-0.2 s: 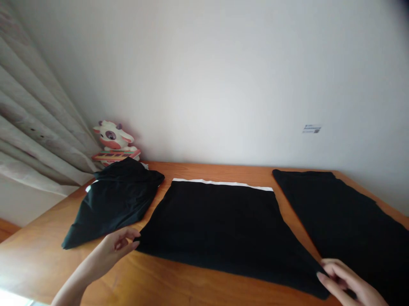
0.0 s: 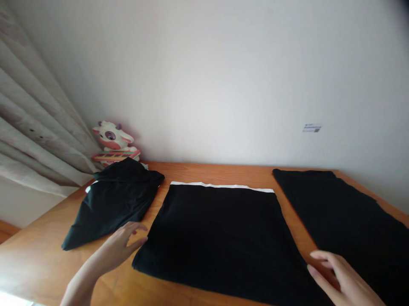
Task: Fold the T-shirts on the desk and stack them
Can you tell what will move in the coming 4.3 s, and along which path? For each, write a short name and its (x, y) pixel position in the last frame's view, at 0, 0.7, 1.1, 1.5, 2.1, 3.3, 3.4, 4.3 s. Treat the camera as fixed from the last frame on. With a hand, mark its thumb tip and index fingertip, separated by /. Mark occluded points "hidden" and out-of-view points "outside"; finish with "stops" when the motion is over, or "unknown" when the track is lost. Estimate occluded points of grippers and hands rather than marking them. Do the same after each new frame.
black T-shirt with white hem: (222, 238) (222, 238) (222, 238) (221, 235) (230, 234) (234, 236) (241, 233) (393, 264)
left hand: (148, 236)/(148, 232) (193, 196)/(190, 187) (184, 193)/(179, 187) (188, 197)/(185, 190) (195, 192)/(193, 190) (207, 185)/(206, 183) (215, 181)/(213, 179) outside/(403, 301)

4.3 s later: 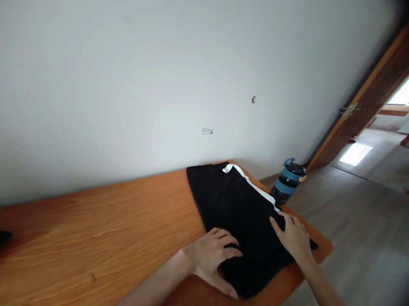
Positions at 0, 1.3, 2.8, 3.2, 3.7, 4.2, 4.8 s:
black T-shirt with white hem: (246, 225) (231, 205) (191, 231) stops
black T-shirt with grey-blue print: (4, 237) (4, 237) (4, 237) outside outside (75, 270) (160, 232)
left hand: (238, 289)/(244, 255) (210, 216)/(225, 235) outside/(32, 298) outside outside (72, 293)/(92, 264) (57, 272)/(55, 275)
right hand: (273, 219)/(278, 214) (226, 157)/(225, 157) (129, 252)/(137, 231) (129, 251)/(138, 234) (131, 245)/(141, 231) (115, 256)/(126, 241) (131, 236)/(145, 232)

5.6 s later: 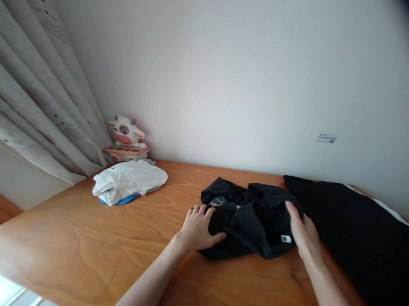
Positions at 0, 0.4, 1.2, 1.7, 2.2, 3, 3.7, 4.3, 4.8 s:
black T-shirt with grey-blue print: (249, 219) (237, 206) (224, 221) (238, 219) (242, 210) (235, 232) (238, 250) (238, 247) (238, 253)
left hand: (225, 231)/(217, 211) (208, 203)/(200, 202) (200, 200)/(199, 205) (224, 219)/(219, 210) (197, 192)/(192, 200) (196, 192)/(195, 193) (194, 202)/(193, 194) (179, 185)/(183, 183) unknown
right hand: (286, 204)/(282, 207) (269, 205)/(263, 200) (255, 212)/(257, 207) (263, 213)/(264, 209) (292, 213)/(280, 206) (271, 222)/(268, 217) (263, 227)/(261, 212) (289, 211)/(296, 215) (291, 225)/(286, 231)

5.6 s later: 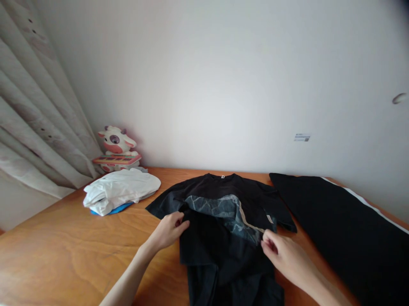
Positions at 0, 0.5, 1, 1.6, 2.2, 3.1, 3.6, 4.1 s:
black T-shirt with grey-blue print: (225, 228) (218, 232) (219, 240) (224, 224) (223, 235) (220, 242) (223, 240) (225, 239)
left hand: (187, 219)/(180, 227) (165, 213)/(159, 216) (142, 250)/(147, 248) (182, 220)/(185, 217) (154, 210)/(156, 203) (148, 204)/(136, 207) (141, 196)/(138, 195) (184, 198)/(188, 197)
right hand: (263, 241)/(271, 249) (254, 269)/(260, 273) (300, 264)/(302, 258) (251, 262)/(247, 231) (266, 262)/(271, 261) (234, 238)/(233, 234) (174, 251)/(174, 227) (212, 203)/(212, 193)

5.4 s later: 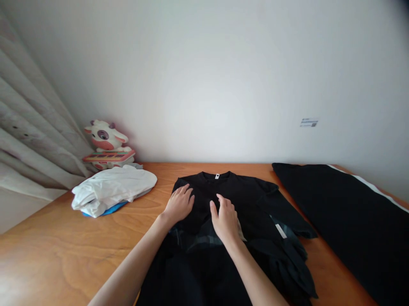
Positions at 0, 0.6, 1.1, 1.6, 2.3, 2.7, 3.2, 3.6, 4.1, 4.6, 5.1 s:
black T-shirt with grey-blue print: (230, 236) (222, 235) (221, 234) (224, 231) (222, 233) (222, 236) stops
left hand: (192, 197)/(192, 190) (198, 207)/(196, 195) (204, 212)/(198, 194) (217, 205)/(212, 192) (217, 207)/(217, 192) (224, 214)/(231, 207) (226, 216)/(228, 204) (215, 196)/(220, 198) (242, 190)/(243, 186) (253, 186)/(257, 179) (249, 190)/(251, 188)
right hand: (214, 203)/(216, 197) (221, 198)/(215, 194) (265, 215)/(267, 202) (308, 200)/(305, 205) (271, 234)/(260, 217) (271, 263)/(270, 262) (275, 233)/(265, 220) (269, 230)/(267, 229) (278, 228)/(268, 219) (282, 230)/(271, 215) (261, 239)/(260, 238)

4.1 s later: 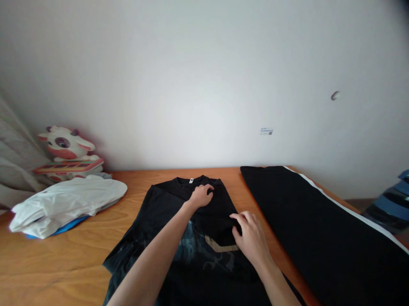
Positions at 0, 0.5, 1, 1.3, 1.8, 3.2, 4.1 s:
left hand: (211, 193)/(213, 190) (222, 189)/(226, 183) (217, 193)/(220, 191) (179, 200)/(183, 195) (172, 220)/(173, 202) (172, 223)/(173, 202) (191, 199)/(177, 190)
right hand: (239, 225)/(231, 218) (241, 227)/(232, 214) (222, 237)/(221, 237) (223, 234)/(223, 239) (199, 208)/(196, 206) (218, 182)/(221, 178) (192, 197)/(202, 188)

